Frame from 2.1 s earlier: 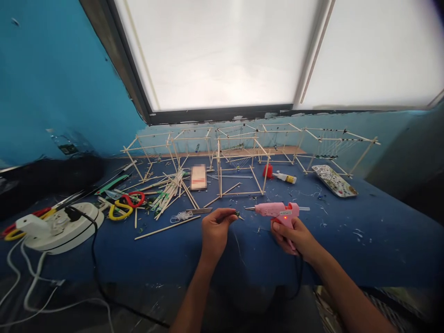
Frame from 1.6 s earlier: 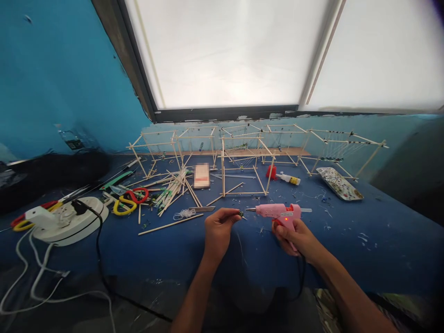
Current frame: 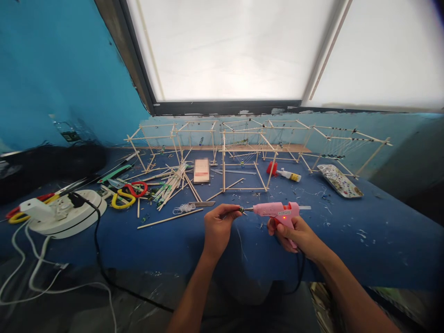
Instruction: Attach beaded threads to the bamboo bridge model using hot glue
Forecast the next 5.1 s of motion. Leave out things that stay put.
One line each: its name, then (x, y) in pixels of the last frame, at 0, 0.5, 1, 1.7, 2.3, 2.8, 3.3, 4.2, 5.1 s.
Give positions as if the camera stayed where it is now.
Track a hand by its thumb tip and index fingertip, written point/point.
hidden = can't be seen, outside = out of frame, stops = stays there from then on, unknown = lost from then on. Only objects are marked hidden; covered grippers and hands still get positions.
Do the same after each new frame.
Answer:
pink hot glue gun: (280, 213) (282, 212) (280, 212) (281, 213) (282, 212) (339, 199) (336, 200) (324, 204) (324, 204)
green bead with thread: (241, 210) (243, 210) (243, 210) (241, 210) (242, 209) (224, 205) (203, 199) (215, 199) (209, 203)
left hand: (241, 212)/(240, 208) (241, 211)/(240, 207) (241, 212)/(241, 208) (240, 211)/(241, 208) (241, 212)/(241, 209) (222, 210)/(226, 205) (200, 203)/(201, 197) (213, 201)/(211, 195) (207, 206)/(206, 203)
right hand: (276, 225)/(271, 234) (279, 224)/(273, 232) (278, 224)/(271, 233) (279, 224)/(272, 232) (280, 223)/(272, 232) (322, 210)/(318, 205) (335, 208)/(325, 211) (326, 282)/(300, 257) (241, 204)/(233, 196)

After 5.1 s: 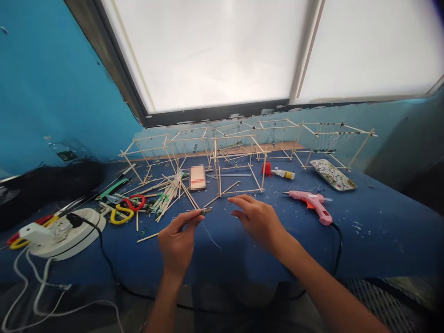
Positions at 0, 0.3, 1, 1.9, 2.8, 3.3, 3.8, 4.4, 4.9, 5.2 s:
green bead with thread: (203, 212) (206, 212) (210, 215) (197, 218) (190, 217) (184, 220) (198, 220) (212, 223) (214, 223) (208, 221)
left hand: (201, 215)/(201, 211) (206, 215)/(205, 212) (208, 218)/(213, 214) (194, 220)/(198, 216) (189, 219)/(188, 215) (182, 221)/(180, 216) (196, 222)/(196, 218) (210, 225)/(211, 222) (211, 226)/(212, 222) (210, 224)/(208, 220)
right hand: (236, 209)/(227, 201) (240, 204)/(234, 206) (305, 172)/(302, 173) (243, 208)/(235, 210) (237, 206)/(225, 199) (218, 232)/(214, 240) (271, 180)/(269, 188) (222, 227)/(220, 221) (233, 208)/(232, 211) (282, 176)/(282, 187)

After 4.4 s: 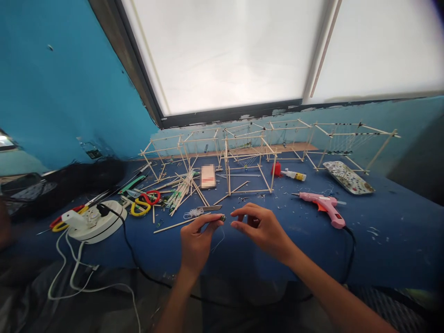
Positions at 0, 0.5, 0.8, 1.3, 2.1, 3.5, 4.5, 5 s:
green bead with thread: (223, 218) (224, 218) (219, 216) (234, 225) (229, 227) (238, 231) (238, 230) (234, 226)
small bamboo splinter: hidden hidden hidden (243, 201) (243, 197) (243, 231) (247, 219) (271, 193)
left hand: (220, 220)/(222, 217) (222, 221)/(223, 217) (221, 218)/(219, 215) (235, 225)/(232, 223) (231, 230)/(227, 227) (240, 234)/(235, 230) (240, 233)/(236, 230) (237, 228)/(235, 225)
right hand: (232, 222)/(230, 217) (243, 205)/(241, 207) (292, 176)/(292, 187) (285, 215)/(287, 218) (247, 196)/(246, 199) (244, 233)/(247, 238) (250, 221)/(251, 225) (273, 195)/(272, 195)

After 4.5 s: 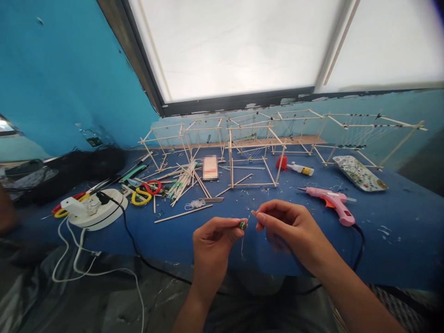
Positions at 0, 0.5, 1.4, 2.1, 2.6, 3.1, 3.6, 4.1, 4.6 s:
green bead with thread: (243, 225) (238, 220) (249, 226) (247, 227) (243, 224) (239, 223) (237, 224) (244, 224) (255, 231)
small bamboo splinter: (254, 214) (279, 187) (280, 210) stops
left hand: (245, 228)/(240, 224) (241, 222)/(239, 218) (244, 232)/(249, 228) (244, 226)/(245, 226) (243, 227)/(241, 224) (239, 227)/(237, 223) (237, 226)/(234, 222) (243, 225)/(242, 222) (254, 231)/(251, 227)
right hand: (256, 215)/(256, 220) (280, 188)/(279, 189) (258, 231)/(252, 231) (277, 211)/(274, 215) (280, 201)/(280, 212) (274, 202)/(269, 202) (272, 208)/(273, 207) (276, 213)/(276, 208) (258, 239)/(253, 229)

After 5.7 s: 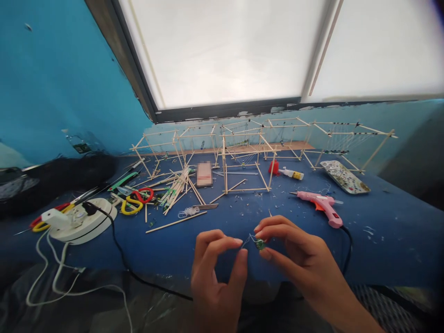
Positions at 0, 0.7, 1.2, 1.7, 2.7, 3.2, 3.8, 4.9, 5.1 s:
green bead with thread: (260, 244) (260, 266) (258, 283) (258, 270) (252, 257) (252, 255) stops
left hand: (237, 253)/(240, 247) (242, 263)/(257, 276) (241, 276)/(254, 296) (238, 275)/(228, 300) (249, 260)/(248, 255) (250, 260)/(247, 255) (249, 259)/(247, 255) (247, 258)/(244, 255) (246, 256)/(245, 254)
right hand: (261, 252)/(258, 244) (261, 268)/(255, 264) (258, 286)/(257, 283) (256, 274)/(254, 269) (257, 260)/(255, 244) (261, 259)/(255, 253) (260, 259)/(255, 248) (264, 259)/(256, 247) (263, 261)/(255, 250)

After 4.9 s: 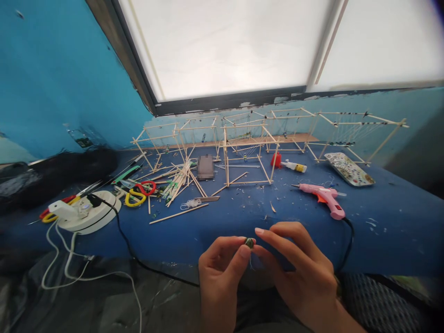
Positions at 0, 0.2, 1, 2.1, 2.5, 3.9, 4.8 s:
green bead with thread: (250, 242) (250, 244) (252, 243) (250, 239) (244, 230) (240, 205) (261, 216)
left hand: (247, 247)/(245, 244) (247, 245)/(246, 244) (250, 247)/(246, 244) (249, 242)/(243, 240) (240, 235)/(235, 229) (243, 198)/(238, 201) (257, 215)/(264, 212)
right hand: (264, 248)/(257, 236) (264, 250)/(255, 239) (265, 247)/(258, 242) (256, 318)/(241, 319) (361, 205)/(313, 199) (269, 204)/(268, 210) (269, 190)/(268, 194)

